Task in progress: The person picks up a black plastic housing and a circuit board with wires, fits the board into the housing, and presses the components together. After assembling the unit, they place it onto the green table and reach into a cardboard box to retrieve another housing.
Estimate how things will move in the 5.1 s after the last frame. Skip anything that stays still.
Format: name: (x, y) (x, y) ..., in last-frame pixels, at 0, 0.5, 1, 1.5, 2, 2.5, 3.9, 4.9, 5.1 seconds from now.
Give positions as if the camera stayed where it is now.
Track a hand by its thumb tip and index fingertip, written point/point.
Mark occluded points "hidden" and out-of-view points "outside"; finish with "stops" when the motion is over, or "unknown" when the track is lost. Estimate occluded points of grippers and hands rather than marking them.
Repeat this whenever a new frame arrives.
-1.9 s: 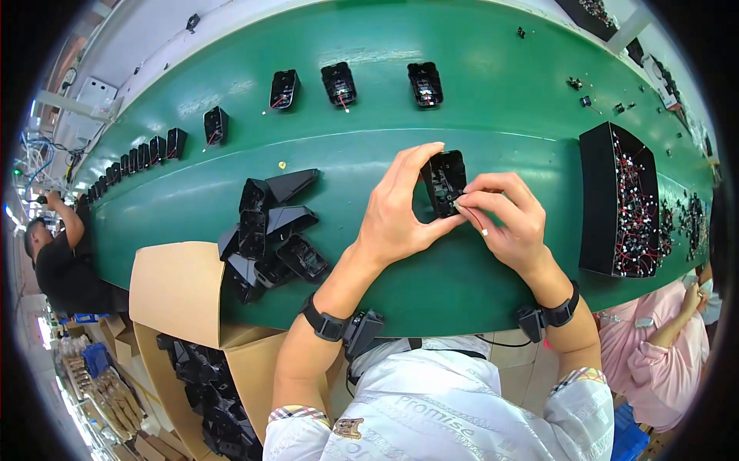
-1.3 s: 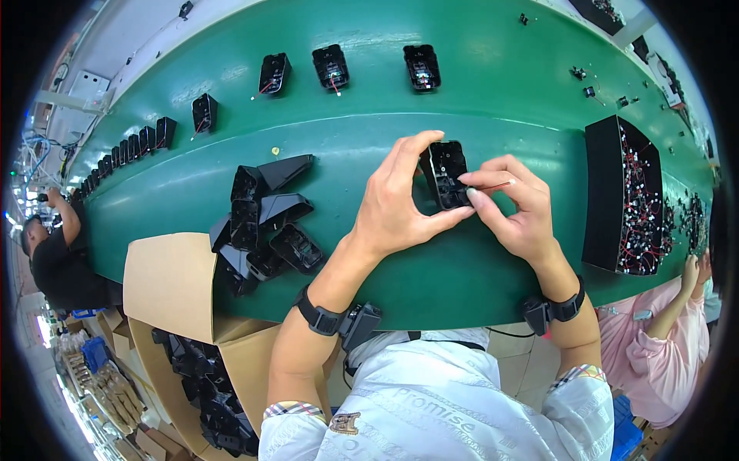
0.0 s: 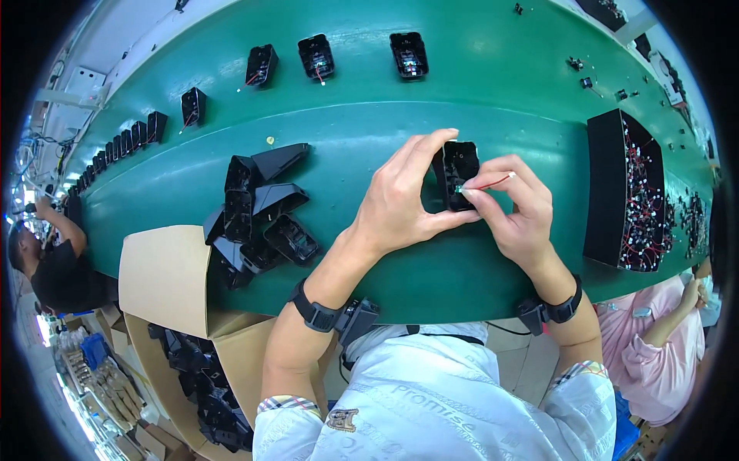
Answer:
black plastic housing: (458, 175) (457, 187) (461, 189) (479, 196) (465, 175) (476, 180) (428, 57) (409, 57) (409, 57)
black plastic housing: (291, 240) (291, 240) (291, 240) (291, 240) (291, 240) (291, 240) (291, 240) (414, 229) (440, 188)
small circuit board with wires: (461, 189) (461, 199) (485, 190) hidden hidden hidden (426, 63) (412, 65) (412, 65)
small circuit board with wires: (517, 9) (517, 9) (517, 9) (517, 9) (517, 9) (517, 9) (517, 9) (487, 14) (496, 46)
left hand: (471, 215)/(454, 131) (468, 218)/(465, 143) (489, 232)/(458, 136) (494, 235)/(466, 150) (472, 206)/(439, 132) (470, 216)/(454, 131) (319, 268)/(300, 244) (426, 262)/(424, 240) (452, 222)/(445, 193)
right hand: (470, 194)/(476, 186) (470, 202)/(472, 193) (472, 211)/(470, 199) (470, 211)/(471, 207) (483, 208)/(463, 206) (478, 226)/(472, 203) (429, 86)/(436, 65) (487, 19)/(487, 14) (497, 48)/(513, 29)

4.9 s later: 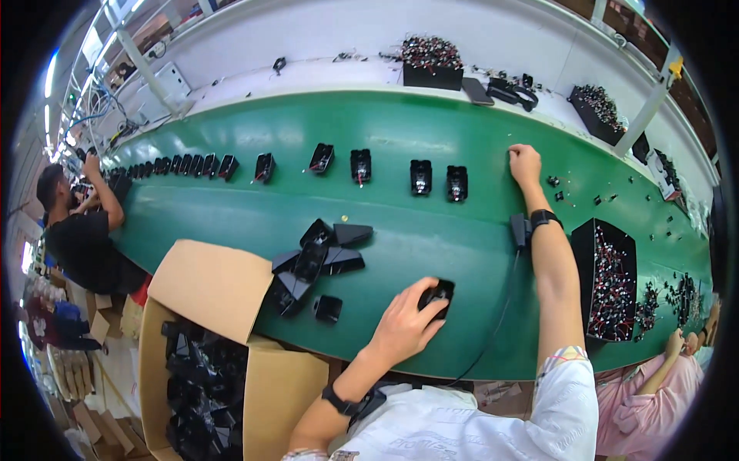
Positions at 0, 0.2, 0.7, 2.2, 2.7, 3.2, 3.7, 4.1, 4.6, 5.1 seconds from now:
black plastic housing: (436, 300) (458, 275) (467, 267) (473, 267) (474, 279) (475, 275) (471, 263) (466, 265) (472, 271) (471, 261)
small circuit board with wires: (512, 149) (513, 177) (483, 259) (485, 267) hidden hidden hidden hidden hidden hidden
left hand: (440, 326)/(442, 307) (463, 301)/(461, 279) (463, 292)/(472, 251) (485, 296)/(475, 241) (490, 303)/(472, 254) (492, 300)/(472, 251) (485, 291)/(471, 240) (476, 283)/(463, 239) (481, 289)/(470, 246) (486, 289)/(470, 235)
right hand: (512, 152)/(512, 147) (513, 178)/(528, 162) (487, 272)/(486, 262) (480, 281)/(477, 277) (481, 287)/(478, 282) (483, 287)/(489, 288) (502, 284)/(482, 271) (490, 279)/(470, 270) (493, 283)/(474, 270) (489, 290)/(475, 261)

